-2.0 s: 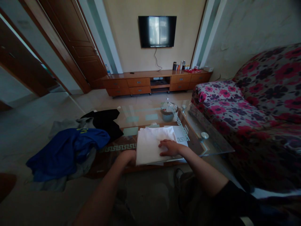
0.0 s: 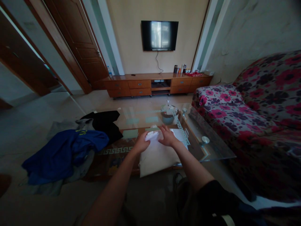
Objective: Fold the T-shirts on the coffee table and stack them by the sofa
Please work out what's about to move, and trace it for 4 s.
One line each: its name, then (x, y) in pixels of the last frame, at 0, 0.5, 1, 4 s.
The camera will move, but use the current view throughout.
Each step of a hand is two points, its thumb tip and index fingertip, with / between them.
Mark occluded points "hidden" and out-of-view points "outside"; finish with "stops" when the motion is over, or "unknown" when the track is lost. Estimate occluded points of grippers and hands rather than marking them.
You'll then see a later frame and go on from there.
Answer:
white T-shirt: (158, 154) (158, 152) (161, 158) (209, 140)
left hand: (149, 142)/(152, 133) (152, 141)/(153, 128) (154, 144)/(155, 131) (199, 154)/(199, 153)
right hand: (160, 141)/(159, 127) (157, 143)/(157, 139) (157, 149)/(156, 147) unknown

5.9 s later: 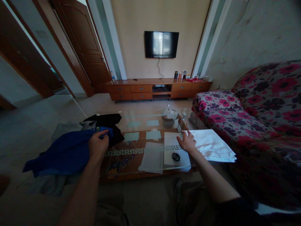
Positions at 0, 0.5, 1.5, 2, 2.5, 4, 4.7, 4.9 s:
blue marathon T-shirt: (68, 152) (157, 147) (163, 150) (158, 152) (159, 153) (153, 158) (161, 154) (160, 153)
left hand: (108, 135)/(108, 131) (146, 142)/(147, 129) (158, 147)/(159, 148) (149, 139)/(150, 137) (148, 138)/(150, 136) (137, 136)/(141, 134) (144, 140)/(144, 135) (139, 138)/(140, 131)
right hand: (178, 137)/(182, 132) (159, 148)/(158, 141) (173, 133)/(169, 134) (162, 146)/(161, 141) (164, 141)/(167, 144) (160, 147)/(158, 149) (191, 125)/(188, 126) (191, 125)/(188, 127)

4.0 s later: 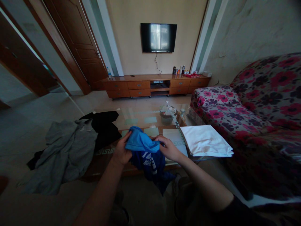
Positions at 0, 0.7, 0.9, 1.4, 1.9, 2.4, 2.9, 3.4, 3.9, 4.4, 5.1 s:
blue marathon T-shirt: (148, 156) (157, 151) (156, 150) (151, 155) (154, 154) (157, 159) (146, 153) (145, 150) (152, 157) (155, 157) (157, 149)
left hand: (133, 133)/(137, 131) (140, 137)/(140, 132) (135, 135)/(136, 128) (138, 135)/(135, 122) (144, 143)/(140, 128) (153, 147)/(154, 142) (134, 132)/(138, 134) (131, 131)/(138, 130) (147, 140)/(149, 130) (152, 145)/(151, 146) (167, 172)/(154, 150)
right hand: (156, 144)/(155, 146) (188, 121)/(185, 122) (188, 120)/(186, 123) (158, 146)/(160, 138) (156, 138)/(154, 143) (155, 141)/(152, 144) (152, 149)/(155, 146) (148, 157)/(151, 149) (150, 147)/(152, 147) (157, 139)/(162, 134) (163, 137)/(163, 128)

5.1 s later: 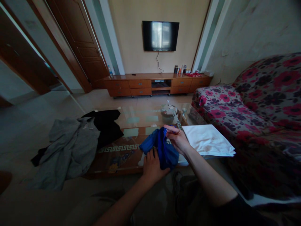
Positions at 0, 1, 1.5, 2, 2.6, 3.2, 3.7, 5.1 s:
blue marathon T-shirt: (160, 148) (161, 146) (161, 150) (155, 151) (152, 151) stops
left hand: (169, 170)/(156, 148) (162, 165)/(163, 162) (144, 142)/(148, 143) (142, 137)/(140, 136) (131, 132)/(133, 133) (128, 132)/(129, 131) (128, 131)/(129, 132) (125, 133)/(126, 134)
right hand: (166, 135)/(166, 126) (174, 127)/(173, 127) (182, 124)/(180, 122) (180, 125)/(180, 124) (176, 129)/(175, 124) (177, 127)/(179, 124) (178, 127)/(177, 124) (182, 125)/(182, 127)

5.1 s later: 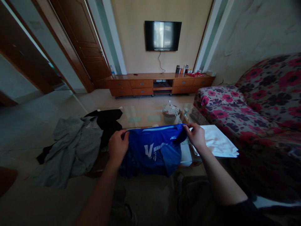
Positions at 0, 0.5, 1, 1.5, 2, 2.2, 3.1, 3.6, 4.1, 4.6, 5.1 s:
blue marathon T-shirt: (153, 151) (153, 151) (149, 150) (138, 157) hidden hidden (159, 137) (157, 143) stops
left hand: (128, 132)/(129, 134) (128, 134)/(130, 134) (114, 134)/(116, 132) (65, 128)/(68, 122) unknown
right hand: (185, 126)/(185, 127) (186, 130)/(183, 126) (185, 128)/(182, 129) (215, 112)/(206, 108) unknown

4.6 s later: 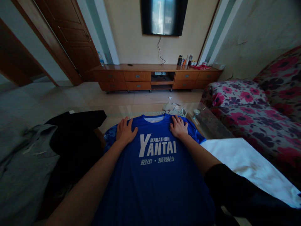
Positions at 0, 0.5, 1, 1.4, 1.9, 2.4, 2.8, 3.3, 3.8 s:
blue marathon T-shirt: (158, 166) (158, 166) (158, 166) (156, 171) (155, 173) (155, 175) (157, 177) (156, 180) (156, 180)
left hand: (136, 128)/(132, 120) (133, 131)/(132, 126) (110, 153)/(106, 151) (106, 153)/(102, 154) unknown
right hand: (172, 124)/(173, 118) (171, 126)/(172, 120) (169, 151)/(170, 144) (168, 168)/(169, 155) stops

